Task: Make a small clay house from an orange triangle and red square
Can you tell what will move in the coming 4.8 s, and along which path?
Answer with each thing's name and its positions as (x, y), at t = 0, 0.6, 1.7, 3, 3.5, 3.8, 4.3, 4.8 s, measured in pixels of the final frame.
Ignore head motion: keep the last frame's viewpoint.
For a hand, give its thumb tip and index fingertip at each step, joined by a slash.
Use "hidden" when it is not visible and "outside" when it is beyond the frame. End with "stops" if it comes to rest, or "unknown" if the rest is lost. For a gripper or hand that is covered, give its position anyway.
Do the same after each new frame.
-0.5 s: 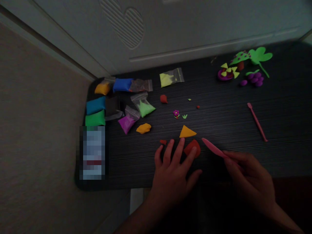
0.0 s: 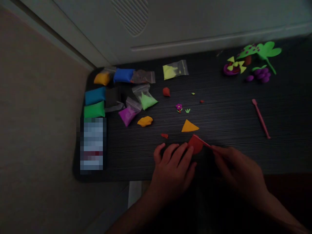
left hand: (193, 164)/(193, 149) (195, 166)/(196, 149) (194, 165)/(196, 148) (188, 156)/(193, 147) (181, 153)/(189, 139) (184, 153)/(191, 139) (184, 154)/(189, 140) (192, 159)/(198, 147)

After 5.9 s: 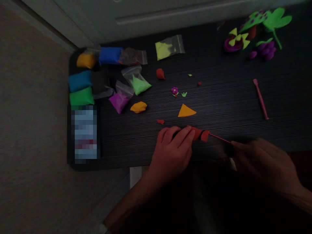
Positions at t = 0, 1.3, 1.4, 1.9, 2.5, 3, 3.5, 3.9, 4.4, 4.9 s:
pink plastic clay knife: (222, 139) (234, 134) (234, 133) (233, 132) (233, 132) (215, 133) (199, 136) stops
small red clay offcut: (205, 136) (162, 122) (161, 122) (159, 121) (158, 119) stops
left hand: (189, 145)/(195, 132) (163, 126)/(161, 123) (161, 126)/(157, 125) (163, 127)/(161, 116) (191, 137)/(195, 128) (184, 143)/(190, 134) (187, 146)/(193, 137) (188, 147)/(194, 137) (182, 142)/(186, 134) (181, 142)/(191, 129)
right hand: (237, 154)/(231, 145) (244, 147)/(242, 139) (244, 146)/(243, 139) (243, 145)/(243, 139) (242, 146)/(242, 139) (226, 148)/(223, 140) (207, 147)/(204, 141) stops

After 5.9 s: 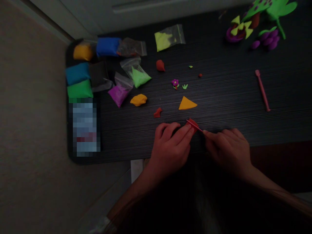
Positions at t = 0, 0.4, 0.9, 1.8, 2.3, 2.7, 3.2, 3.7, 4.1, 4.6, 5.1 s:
pink plastic clay knife: (197, 127) (196, 126) (204, 132) (240, 113) (236, 114) (233, 115) (232, 114) (231, 115) (223, 115) (222, 114) (221, 115)
flat red clay square: (193, 127) (193, 127) (193, 128) (190, 128) (189, 128) (189, 128) (189, 128) (191, 129) (193, 128) (192, 124) (189, 117)
thin red clay offcut: hidden hidden hidden (213, 137) (177, 111) (157, 111) (154, 111) (152, 111) stops
left hand: (187, 140)/(195, 130) (188, 141)/(195, 129) (188, 141)/(196, 129) (213, 138)/(209, 127) (176, 119)/(180, 113) (157, 116)/(158, 111) (155, 117)/(157, 108) (185, 133)/(190, 121) (193, 133)/(196, 124) (190, 132)/(189, 121) (187, 125)/(189, 120)
right hand: (206, 139)/(205, 136) (204, 137)/(203, 135) (214, 145)/(212, 140) (247, 129)/(250, 120) (244, 129)/(245, 119) (241, 129)/(242, 120) (241, 129)/(243, 120) (238, 128)/(239, 120) (232, 126)/(232, 120) (230, 125)/(230, 120) (230, 126)/(229, 121)

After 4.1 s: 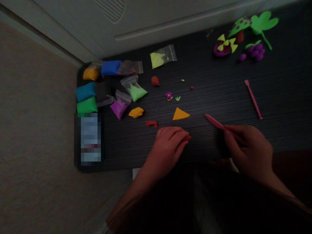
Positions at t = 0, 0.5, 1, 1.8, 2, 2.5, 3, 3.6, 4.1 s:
pink plastic clay knife: (217, 124) (216, 123) (215, 123) (213, 122) (216, 125) (225, 133) (225, 133) (211, 125) (197, 139)
flat red clay square: (187, 138) (186, 133) (183, 127) (182, 125) (182, 124) (181, 125) (184, 129) stops
left hand: (186, 142)/(189, 134) (184, 141)/(183, 131) (181, 135)/(183, 130) (180, 135)/(183, 129) (179, 135)/(182, 131) (181, 136)/(187, 127) (176, 128)/(181, 122) (176, 113)/(181, 110) (184, 126)/(186, 124)
right hand: (226, 135)/(225, 129) (223, 134)/(223, 129) (223, 135)/(223, 130) (218, 128)/(215, 118) (196, 115)/(190, 111) (188, 113)/(183, 112) (194, 106)/(192, 108) (215, 126)/(216, 127) (209, 142)/(203, 142)

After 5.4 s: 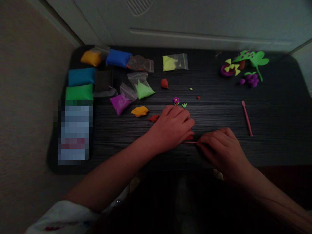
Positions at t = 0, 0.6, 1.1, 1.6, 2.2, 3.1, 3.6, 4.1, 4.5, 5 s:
pink plastic clay knife: (191, 142) (220, 136) stops
flat red clay square: (189, 137) (189, 131) (189, 137) (192, 143) (190, 143) (191, 146) (191, 146) (192, 146) (191, 146) (190, 145)
left hand: (192, 132)/(189, 126) (186, 138)/(185, 128) (186, 146)/(190, 142) (187, 136)/(178, 141) (186, 135)/(178, 139) (189, 139)/(178, 143) (190, 140)/(179, 144) (191, 142)/(179, 146) (193, 144)/(179, 146) (194, 145)/(180, 146)
right hand: (201, 146)/(199, 143) (224, 142)/(222, 139) stops

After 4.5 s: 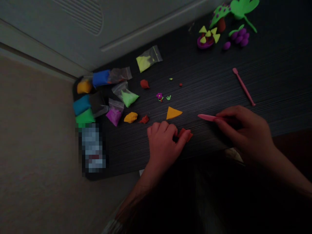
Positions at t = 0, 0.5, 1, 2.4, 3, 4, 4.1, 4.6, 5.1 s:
pink plastic clay knife: (209, 118) (209, 118) (209, 118) (196, 142) (198, 143) (193, 140) (193, 140) (197, 144) (216, 130)
left hand: (187, 133)/(175, 138) (189, 133)/(176, 138) (190, 133)/(177, 138) (186, 138)/(193, 129) (202, 119)/(211, 105) (203, 122)/(210, 112) (204, 124)/(210, 112) (200, 119)/(208, 111) (189, 143)/(185, 130)
right hand: (218, 123)/(217, 118) (218, 123)/(217, 118) (217, 123)/(217, 118) (208, 143)/(202, 142) (210, 143)/(206, 142) (205, 141)/(201, 139) (205, 140)/(201, 139) (208, 145)/(206, 143) (224, 134)/(223, 130)

